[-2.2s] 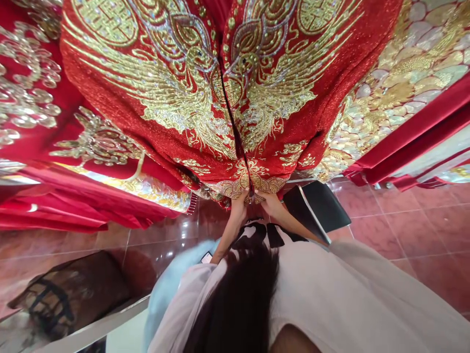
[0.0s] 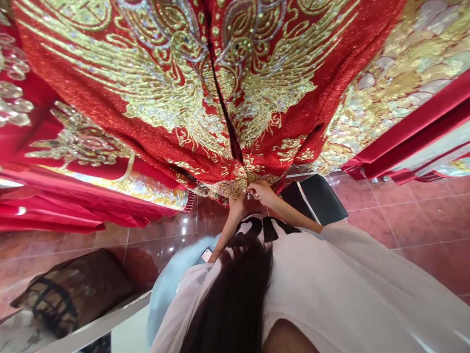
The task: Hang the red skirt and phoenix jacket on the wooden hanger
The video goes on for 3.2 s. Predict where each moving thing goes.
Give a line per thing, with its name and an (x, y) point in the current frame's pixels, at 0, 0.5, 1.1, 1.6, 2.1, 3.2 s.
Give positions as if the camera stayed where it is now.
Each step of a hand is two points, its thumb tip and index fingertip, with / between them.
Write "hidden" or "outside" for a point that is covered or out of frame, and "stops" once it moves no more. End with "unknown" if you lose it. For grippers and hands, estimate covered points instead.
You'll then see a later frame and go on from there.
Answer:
right hand: (249, 189)/(253, 191) (245, 190)/(247, 193) (241, 163)/(243, 165) (206, 47)/(220, 42) outside outside

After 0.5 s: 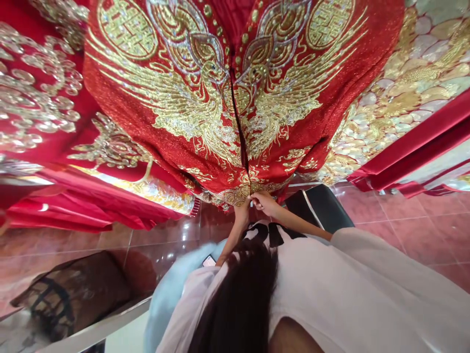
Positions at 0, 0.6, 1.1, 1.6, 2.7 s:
red phoenix jacket: (241, 113) (245, 118) (238, 114) (242, 118) (247, 124)
right hand: (251, 196)/(253, 199) (248, 171)/(250, 172) (231, 73)/(244, 71) (368, 3)/outside outside

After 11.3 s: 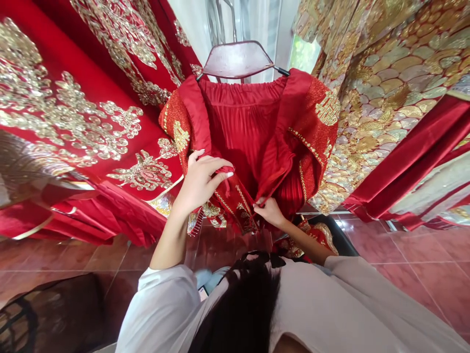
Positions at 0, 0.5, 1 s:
left hand: (231, 173)/(235, 173) (218, 128)/(199, 120) (148, 93)/(168, 116)
right hand: (254, 203)/(257, 209) (289, 126)/(297, 123) (314, 94)/(303, 115)

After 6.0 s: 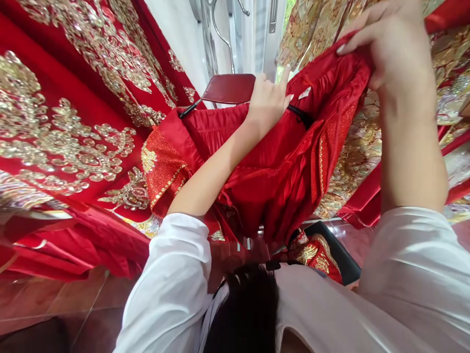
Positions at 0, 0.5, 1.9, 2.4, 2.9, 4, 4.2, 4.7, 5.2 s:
red pleated skirt: (261, 167) (238, 176) (245, 179) (255, 174) (244, 172) (241, 171) (243, 172) (247, 170) (250, 168)
wooden hanger: (234, 89) (232, 90) (244, 90) (252, 90) (235, 89) stops
left hand: (298, 92)/(298, 77) (197, 102)/(197, 74) (240, 98)/(235, 72) (260, 85)/(255, 84) (191, 122)/(191, 125) (191, 124)/(190, 124) (200, 121)/(193, 106) (191, 133)/(197, 123) (188, 75)/(190, 83)
right hand: (338, 51)/(337, 44) (274, 133)/(280, 122) (314, 131)/(314, 136) (321, 116)/(327, 121) (288, 107)/(299, 113) (283, 114)/(273, 110) (282, 112)/(272, 111) (243, 95)/(239, 95) (244, 99)/(252, 98)

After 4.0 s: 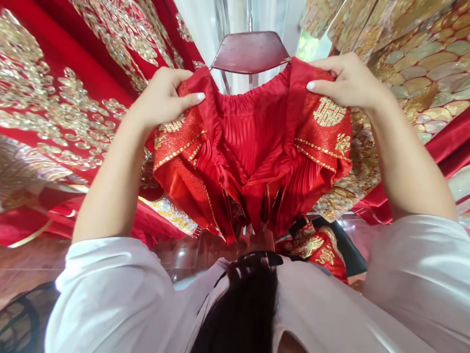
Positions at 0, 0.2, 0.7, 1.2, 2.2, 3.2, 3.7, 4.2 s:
red pleated skirt: (251, 157) (253, 158) (257, 156) (261, 153) (258, 159) (254, 159) (258, 157) (251, 158)
left hand: (199, 101)/(198, 102) (208, 97)/(201, 80) (200, 112)/(206, 100) (193, 30)/(197, 46) (193, 141)/(187, 149) (192, 66)/(182, 89) (189, 82)/(186, 113) (203, 81)/(194, 94)
right hand: (304, 90)/(292, 85) (304, 87)/(292, 86) (258, 65)/(254, 65) (259, 71)/(269, 69) (249, 70)/(261, 72) (296, 69)/(292, 69) (314, 46)/(325, 71) unknown

